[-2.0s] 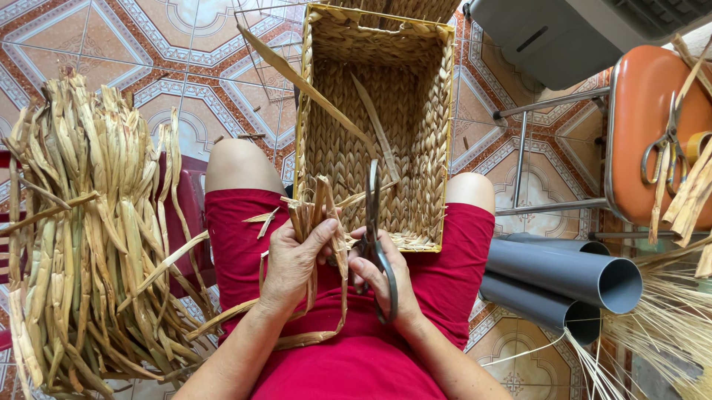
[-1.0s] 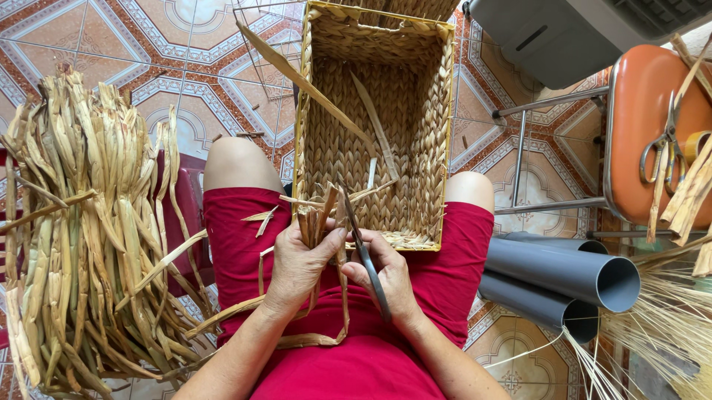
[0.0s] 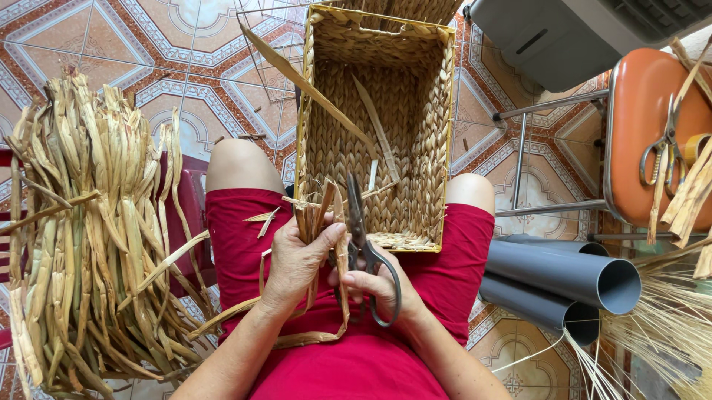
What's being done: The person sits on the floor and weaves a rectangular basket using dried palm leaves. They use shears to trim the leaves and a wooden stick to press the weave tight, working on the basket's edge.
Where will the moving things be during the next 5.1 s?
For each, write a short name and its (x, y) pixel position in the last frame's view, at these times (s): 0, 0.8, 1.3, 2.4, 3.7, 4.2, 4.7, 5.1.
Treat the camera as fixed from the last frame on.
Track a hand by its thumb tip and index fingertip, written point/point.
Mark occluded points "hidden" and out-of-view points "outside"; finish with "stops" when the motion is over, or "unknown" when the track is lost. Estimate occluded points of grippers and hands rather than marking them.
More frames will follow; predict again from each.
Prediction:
large black shears: (362, 244) (553, 179) (446, 150) (397, 201) (354, 244) (359, 243) (367, 239) (367, 236)
small bunch of dried leaf strips: (309, 224) (286, 221) (289, 221) (338, 235) (299, 216) (307, 219) (317, 224) (316, 224)
dried leaf strip: (342, 261) (447, 102) (386, 104) stops
dried leaf strip: hidden hidden hidden (364, 205) (334, 218) (342, 224) (350, 241) (346, 241)
left hand: (336, 228)/(335, 219) (310, 220)/(314, 209) (313, 221)/(315, 209) (355, 235)/(347, 219) (325, 215)/(325, 206) (335, 222)/(336, 216) (343, 232)/(346, 226) (334, 230)/(344, 225)
right hand: (346, 272)/(345, 245) (495, 148)/(523, 130) (416, 164)/(435, 135) (366, 217)/(380, 192) (340, 263)/(339, 234) (344, 259)/(342, 236) (353, 251)/(351, 236) (357, 251)/(344, 231)

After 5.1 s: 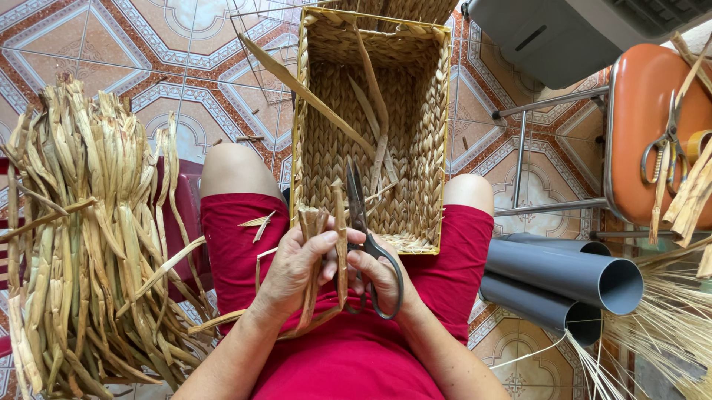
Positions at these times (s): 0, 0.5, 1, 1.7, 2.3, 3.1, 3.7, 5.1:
large black shears: (363, 239) (361, 243) (352, 248) (359, 249) (456, 202) (392, 196) (398, 203) (393, 204)
small bunch of dried leaf strips: (311, 228) (303, 221) (308, 222) (318, 225) (309, 229) (286, 221) (324, 230) (324, 252)
dried leaf strip: (342, 244) (332, 240) (335, 230) (344, 253) (400, 230) (359, 193) (344, 166) (344, 166)
left hand: (329, 234)/(339, 229) (327, 223)/(327, 214) (332, 222)/(331, 215) (342, 231)/(339, 225) (326, 230)/(334, 222) (298, 222)/(309, 215) (332, 234)/(343, 212) (352, 262)/(348, 254)
right hand: (353, 255)/(340, 234) (344, 261)/(347, 233) (335, 264)/(336, 242) (346, 263)/(342, 249) (428, 205)/(437, 187) (400, 188)/(390, 172) (371, 217)/(380, 193) (367, 219)/(379, 193)

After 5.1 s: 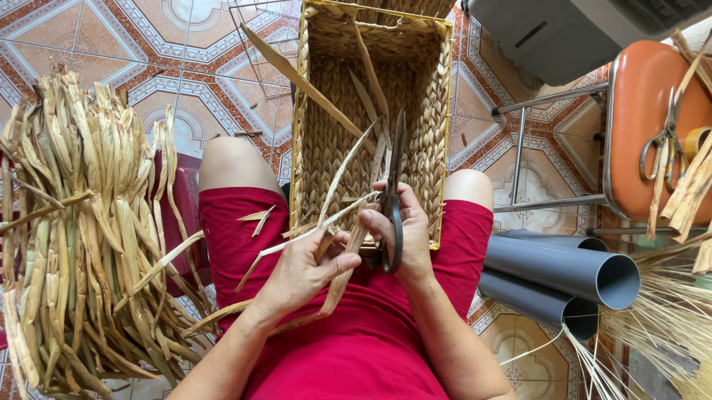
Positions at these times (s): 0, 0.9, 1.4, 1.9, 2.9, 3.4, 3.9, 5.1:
large black shears: (392, 198) (342, 238) (347, 243) (358, 237) (350, 246) (353, 251) (358, 246) (398, 239)
small bunch of dried leaf strips: (323, 247) (284, 211) (295, 213) (307, 219) (287, 214) (294, 214) (301, 219) (305, 224)
dried leaf strip: (347, 261) (322, 227) (330, 227) (340, 243) (333, 227) (337, 233) (343, 242) (325, 255)
left hand: (350, 256)/(346, 248) (309, 207)/(312, 207) (322, 213)/(322, 210) (334, 224)/(335, 222) (326, 217)/(318, 209) (330, 218)/(325, 212) (338, 227)/(329, 220) (336, 232)/(337, 225)
right hand: (365, 213)/(377, 187) (323, 269)/(339, 228) (329, 262)/(335, 228) (341, 250)/(343, 228) (341, 271)/(340, 242) (338, 269)/(338, 245) (343, 263)/(343, 244) (387, 260)/(382, 238)

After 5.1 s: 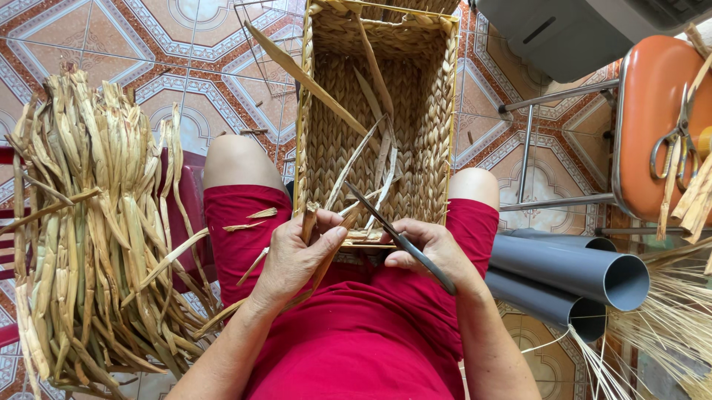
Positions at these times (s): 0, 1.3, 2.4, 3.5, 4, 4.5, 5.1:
large black shears: (400, 240) (532, 157) (416, 116) (394, 182) (398, 195) (350, 237) (353, 242)
small bunch of dried leaf strips: (308, 224) (332, 257) (306, 177) (352, 222) (344, 233) (331, 228) (332, 229)
dried leaf strip: (328, 256) (444, 175) (368, 137) stops
left hand: (339, 232)/(340, 225) (361, 266)/(357, 253) (321, 168)/(326, 162) (358, 234)/(352, 225) (342, 225)/(342, 228) (317, 206)/(320, 208) (320, 208)/(321, 210)
right hand: (389, 261)/(385, 239) (482, 161)/(509, 135) (411, 128)/(426, 91) (366, 204)/(378, 168) (370, 210)/(381, 180) (336, 270)/(351, 226) (334, 272)/(344, 231)

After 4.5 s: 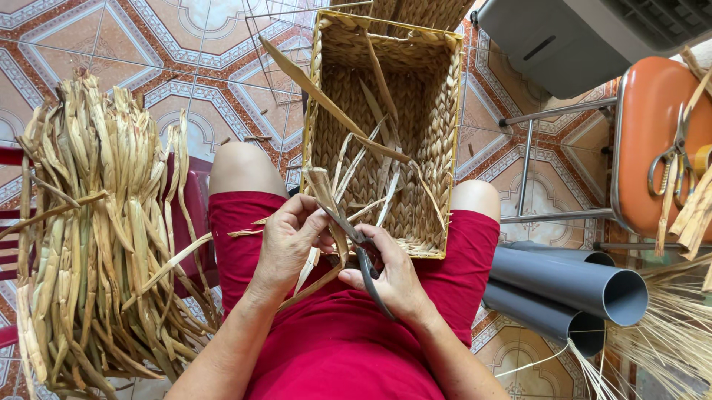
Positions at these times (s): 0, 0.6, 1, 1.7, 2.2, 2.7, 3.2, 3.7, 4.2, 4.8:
large black shears: (356, 242) (357, 248) (366, 248) (375, 237) (378, 241) (365, 253) (368, 251) (375, 247) (382, 239) (376, 249)
small bunch of dried leaf strips: (337, 233) (338, 234) (348, 240) (350, 240) (346, 243) (352, 247) (357, 252) (358, 250) (357, 250) (350, 253)
left hand: (324, 211)/(327, 214) (327, 213)/(328, 216) (342, 222)/(343, 225) (347, 227)/(349, 223) (340, 223)/(342, 219) (343, 222)/(339, 223) (350, 229)/(343, 231) (354, 231)/(352, 230) (356, 230)/(359, 216) (350, 228)/(354, 222)
right hand: (342, 275)/(357, 232) (340, 277)/(350, 236) (347, 272)/(351, 236) (357, 264)/(356, 235) (365, 260)/(357, 235) (349, 271)/(349, 237) (355, 268)/(352, 245) (363, 261)/(360, 242) (361, 257)/(362, 234) (354, 267)/(364, 237)

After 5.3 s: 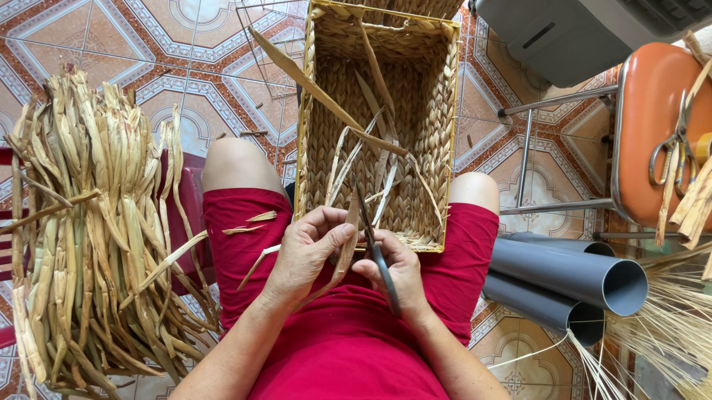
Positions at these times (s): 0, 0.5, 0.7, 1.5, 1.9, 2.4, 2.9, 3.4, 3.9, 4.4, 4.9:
large black shears: (374, 247) (398, 240) (397, 239) (473, 201) (665, 163) (686, 162) (663, 185) stops
small bunch of dried leaf strips: (346, 253) (336, 229) (336, 230) (327, 228) (314, 235) (319, 233) (325, 235) (353, 236) (380, 240) (455, 247) (473, 287)
left hand: (345, 228)/(350, 221) (341, 231)/(345, 224) (341, 230)/(346, 222) (328, 233)/(336, 231) (315, 236)/(322, 234) (322, 234)/(329, 233) (329, 239)/(335, 239) (355, 237)/(358, 241) (382, 252)/(387, 247) (329, 251)/(337, 246) (294, 250)/(298, 240)
right hand: (357, 264)/(361, 237) (378, 262)/(380, 228) (379, 262)/(382, 226) (454, 206)/(454, 194) (628, 174)/(638, 174) (652, 173)/(667, 165) (642, 179)/(615, 163) (615, 203)/(576, 186) (409, 239)/(400, 234) (603, 238)/(589, 232) (671, 318)/(662, 313)

